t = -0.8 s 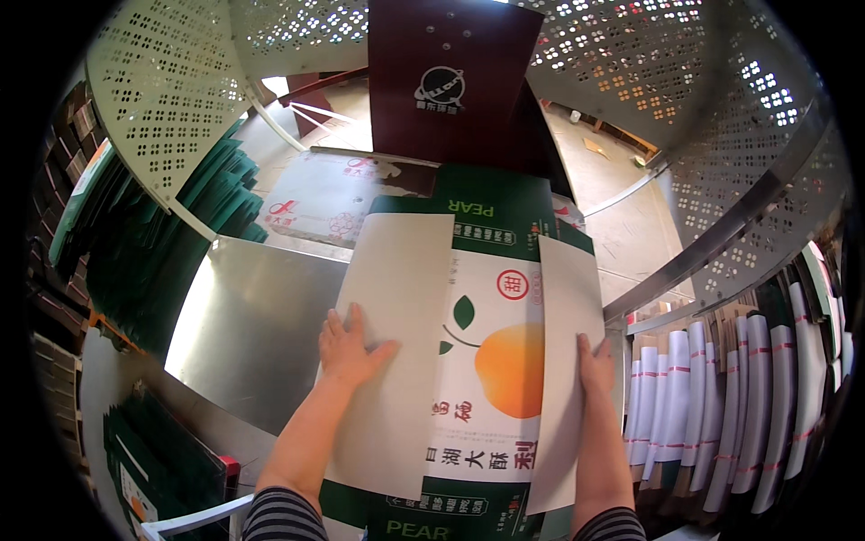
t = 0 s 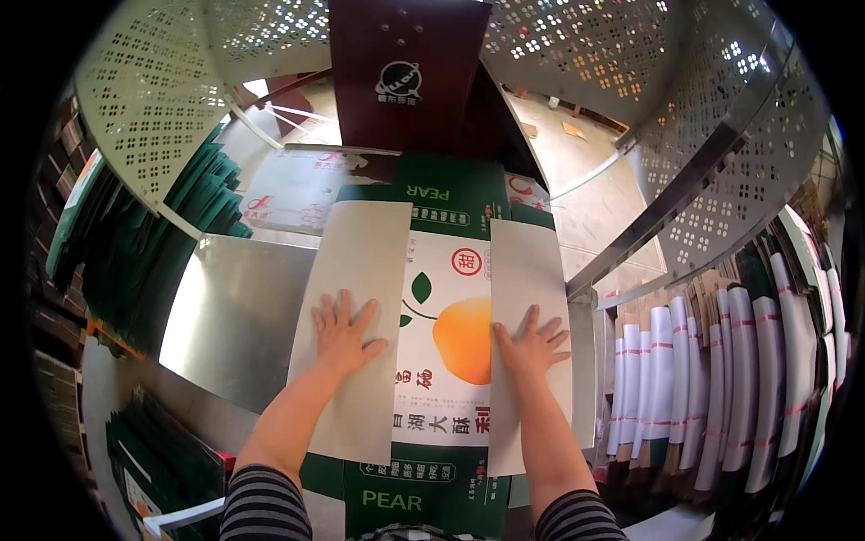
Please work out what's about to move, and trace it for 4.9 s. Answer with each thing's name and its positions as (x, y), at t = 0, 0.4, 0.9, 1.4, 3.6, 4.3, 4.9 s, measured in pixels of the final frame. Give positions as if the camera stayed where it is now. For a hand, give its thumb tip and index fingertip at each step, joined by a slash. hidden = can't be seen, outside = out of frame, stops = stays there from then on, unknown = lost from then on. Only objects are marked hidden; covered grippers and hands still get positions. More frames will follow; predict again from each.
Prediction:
stack of flattened pear cartons: (435, 335) (437, 340) (430, 333) (432, 332) (433, 334) (348, 355) (303, 375)
left hand: (382, 346)/(374, 306) (392, 346)/(384, 308) (387, 345)/(380, 307) (385, 350)/(379, 310) (393, 346)/(386, 310) (317, 335)/(309, 307) (253, 486)/(237, 484)

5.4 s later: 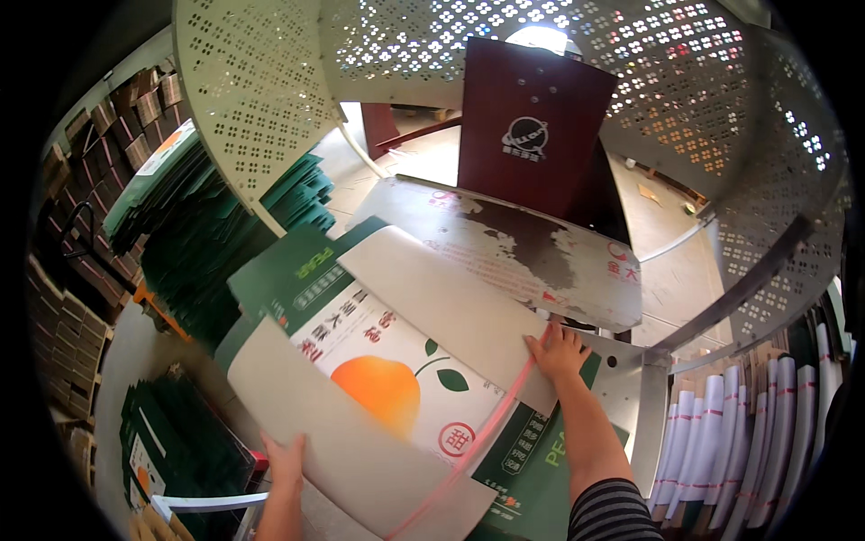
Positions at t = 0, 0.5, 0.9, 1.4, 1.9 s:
stack of flattened pear cartons: (388, 383) (474, 360) (499, 378) (518, 359) (526, 366)
left hand: (301, 440)/(268, 421) (392, 334)/(361, 306) (423, 342)/(400, 306) (442, 329)/(427, 294) (441, 367)/(427, 326)
right hand: (528, 341)/(558, 322) (586, 433)/(618, 431) (586, 485)/(614, 482) (602, 459)/(626, 457) (591, 419)/(622, 400)

